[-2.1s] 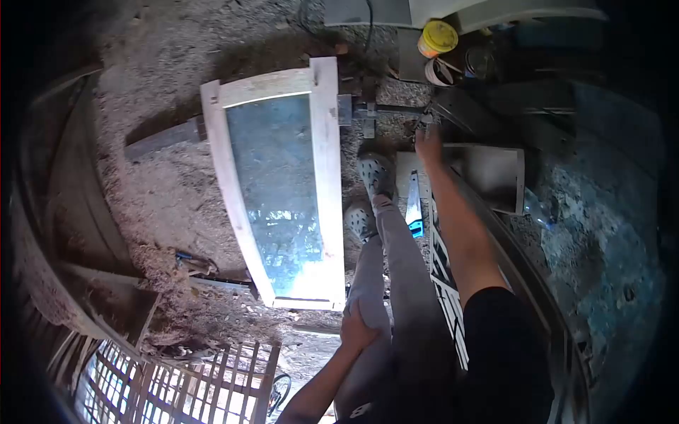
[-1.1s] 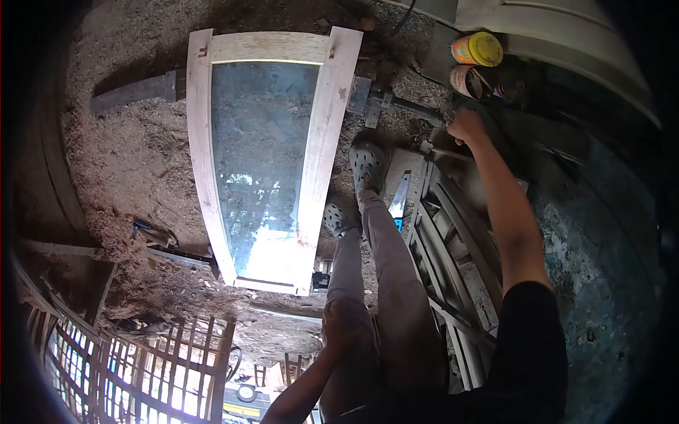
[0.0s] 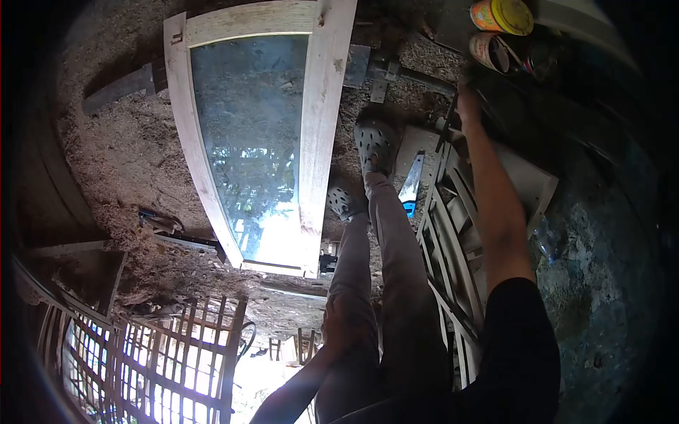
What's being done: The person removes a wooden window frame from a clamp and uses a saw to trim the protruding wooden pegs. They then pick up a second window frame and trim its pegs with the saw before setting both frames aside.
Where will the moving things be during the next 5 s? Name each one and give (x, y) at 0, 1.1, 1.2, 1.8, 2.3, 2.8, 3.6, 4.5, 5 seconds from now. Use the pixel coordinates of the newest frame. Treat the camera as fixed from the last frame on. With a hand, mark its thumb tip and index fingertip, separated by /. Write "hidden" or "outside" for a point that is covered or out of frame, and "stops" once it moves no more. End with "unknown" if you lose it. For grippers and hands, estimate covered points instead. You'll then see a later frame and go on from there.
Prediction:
right hand: (465, 82)/(466, 83) (457, 42)/(458, 49) (454, 43)/(457, 49) (486, 80)/(476, 75) (444, 126)/(448, 119) (461, 69)/(459, 69) (448, 114)/(455, 111) (457, 107)/(466, 92) (457, 109)/(461, 101)

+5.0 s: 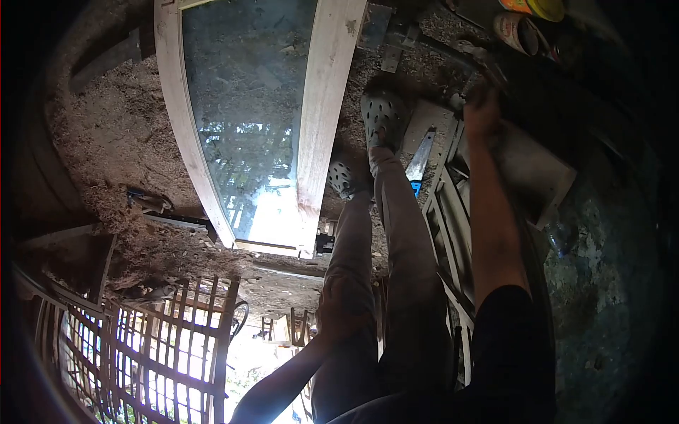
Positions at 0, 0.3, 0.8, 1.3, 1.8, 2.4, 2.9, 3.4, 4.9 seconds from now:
wooden window frame with glass pane: (247, 119) (247, 119) (247, 119) (247, 119) (247, 119) (247, 119) (247, 119) (246, 132) (148, 188)
metal clamp screw handle: (481, 71) (480, 73) (475, 78) (480, 70) (480, 66) (479, 68) (465, 65) stops
left hand: (365, 312)/(342, 277) (366, 313)/(344, 276) (367, 312)/(342, 275) (366, 312)/(343, 276) (363, 311)/(340, 275) (363, 313)/(340, 276) (366, 315)/(343, 281) (362, 314)/(336, 289) (159, 292)/(145, 289)
right hand: (480, 86)/(484, 77) (483, 94)/(493, 89) (471, 122)/(464, 95) (486, 63)/(485, 70) (485, 43)/(478, 49) (482, 57)/(484, 59) (462, 108)/(458, 87) (304, 147)/(325, 134) (412, 191)/(419, 182)

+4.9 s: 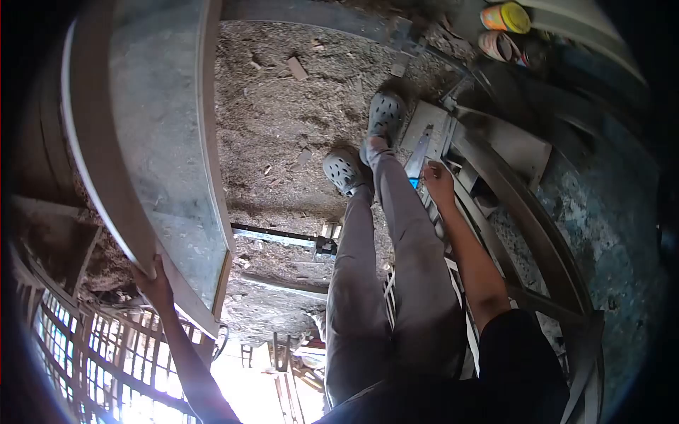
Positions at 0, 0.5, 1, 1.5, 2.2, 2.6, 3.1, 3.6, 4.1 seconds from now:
wooden window frame with glass pane: (164, 148) (149, 150) (153, 162) (155, 147) (112, 138) (84, 144) (90, 133) (87, 136) (87, 138)
hand saw with blue handle: (415, 165) (415, 165) (411, 171) (419, 187) outside hidden hidden hidden hidden
left hand: (156, 257)/(139, 254) (122, 210)/(109, 215) (124, 206)/(109, 210) (126, 211)/(107, 212) (104, 166)/(101, 164) (100, 169)/(98, 158) (107, 173)/(101, 155) stops
right hand: (421, 167)/(425, 162) (401, 191)/(404, 193) (402, 199)/(406, 201) (419, 205)/(426, 205) (292, 55)/(291, 74) (37, 141)/(43, 152) (38, 142)/(52, 156) unknown

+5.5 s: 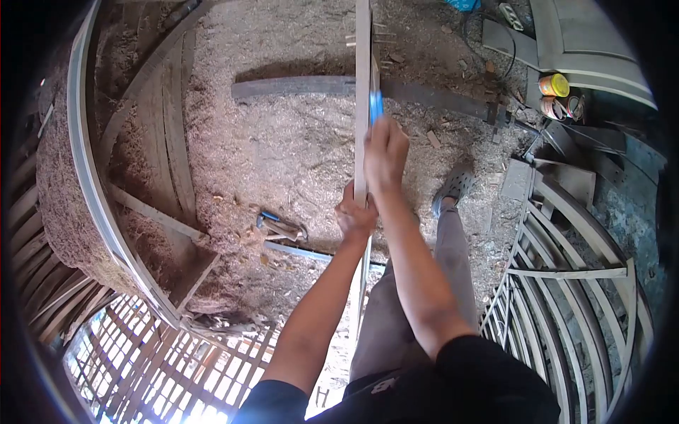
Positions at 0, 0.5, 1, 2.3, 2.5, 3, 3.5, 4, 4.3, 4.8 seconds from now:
hand saw with blue handle: (376, 91) (368, 65) (365, 116) (384, 83) (378, 74) (381, 71) (380, 80) (378, 83) (381, 80) (376, 84)
right hand: (382, 111)/(369, 129) (375, 99)/(361, 115) (374, 129)/(363, 146) (387, 91)/(379, 98) (380, 85)/(372, 95) (383, 82)/(375, 92) (383, 90)/(375, 99) (380, 87)/(373, 96) (383, 82)/(376, 93) (376, 95)/(368, 104)

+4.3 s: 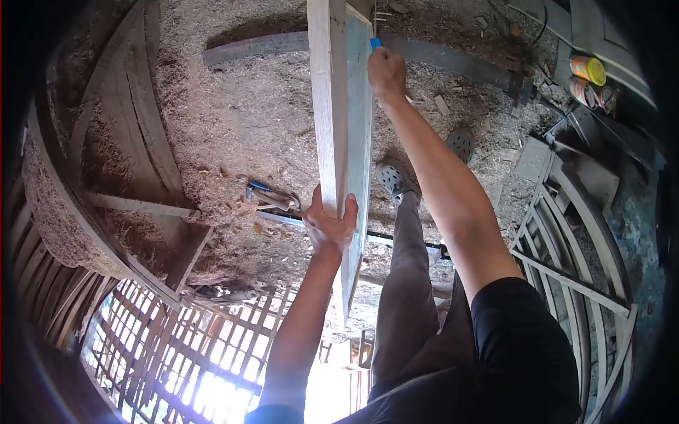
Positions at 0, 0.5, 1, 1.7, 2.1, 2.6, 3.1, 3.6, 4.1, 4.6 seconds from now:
wooden window frame with glass pane: (352, 144) (351, 144) (353, 148) (357, 147) (356, 151) (356, 156) (355, 155) (364, 145) (358, 162) (356, 165)
hand saw with blue handle: (375, 38) (369, 43) (378, 39) (377, 46) (368, 47) (379, 44) (394, 60) (577, 77) (410, 5) (378, 12)
left hand: (352, 196)/(334, 184) (351, 199)/(333, 187) (353, 197)/(334, 185) (362, 197)/(342, 182) (360, 197)/(339, 185) (358, 197)/(336, 188) (353, 195)/(333, 186) (369, 200)/(347, 182) (400, 211)/(376, 183) (405, 210)/(378, 182)
right hand: (378, 41)/(368, 55) (368, 59)/(358, 70) (379, 58)/(369, 69) (378, 57)/(367, 63) (373, 61)/(362, 71) (380, 59)/(370, 70) (400, 74)/(388, 85) (610, 149)/(588, 144) (543, 4)/(543, 69) outside/(493, 58)

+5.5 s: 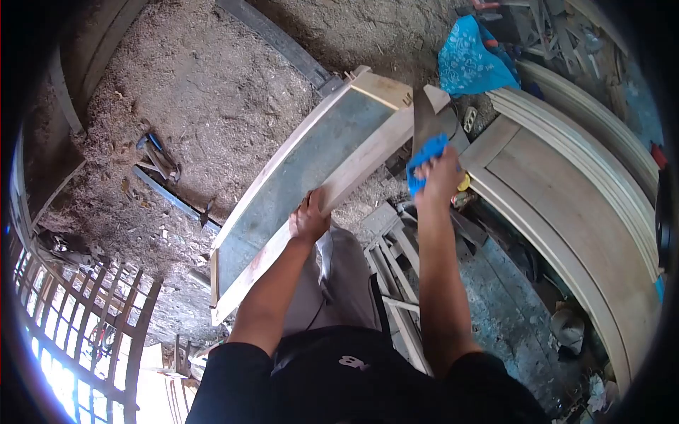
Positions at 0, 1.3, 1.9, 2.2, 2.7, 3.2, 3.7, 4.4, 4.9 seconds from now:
wooden window frame with glass pane: (300, 180) (301, 176) (301, 174) (299, 176) (296, 180) (292, 177) (289, 170) stops
hand saw with blue handle: (428, 138) (424, 142) (422, 143) (422, 143) (398, 146) (385, 86) (366, 88) (362, 86) (359, 88)
right hand: (449, 148)/(442, 165) (445, 143)/(440, 154) (441, 147)/(435, 154) (443, 145)/(437, 155) (422, 147)/(420, 161) (406, 86)/(403, 96) (379, 82)/(378, 88) (372, 83)/(368, 87) (372, 85)/(368, 87)

